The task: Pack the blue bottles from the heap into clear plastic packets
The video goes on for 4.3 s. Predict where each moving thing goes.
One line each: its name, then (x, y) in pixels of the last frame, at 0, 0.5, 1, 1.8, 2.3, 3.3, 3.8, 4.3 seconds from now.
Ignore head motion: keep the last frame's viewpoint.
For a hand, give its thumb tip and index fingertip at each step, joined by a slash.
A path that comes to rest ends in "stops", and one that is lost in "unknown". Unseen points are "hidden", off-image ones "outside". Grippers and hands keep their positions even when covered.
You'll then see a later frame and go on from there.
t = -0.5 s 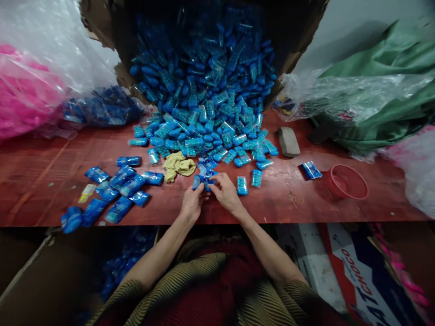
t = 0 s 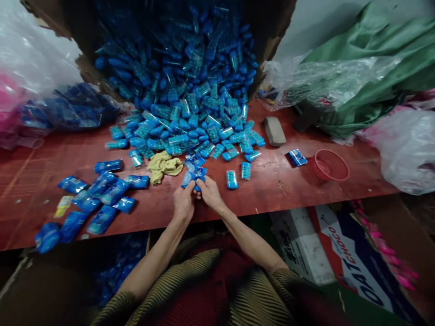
blue printed plastic sleeve packet: (192, 179) (197, 185) (197, 183) (200, 190) (203, 192) (198, 190) stops
small blue bottle: (232, 179) (232, 179) (227, 181) (230, 179) (230, 179) (217, 188) (217, 190) (205, 197)
left hand: (197, 181)/(194, 186) (197, 183)/(198, 190) (192, 187)/(193, 193) (198, 189)/(197, 192) (200, 189)/(198, 199) (191, 188)/(193, 196) (194, 189)/(193, 195) (199, 188)/(197, 191)
right hand: (196, 180)/(198, 185) (202, 178)/(203, 189) (225, 186)/(226, 176) (208, 191)/(204, 179) (206, 193)/(203, 180) (218, 191)/(211, 183) (215, 194)/(211, 182) (208, 201)/(202, 187)

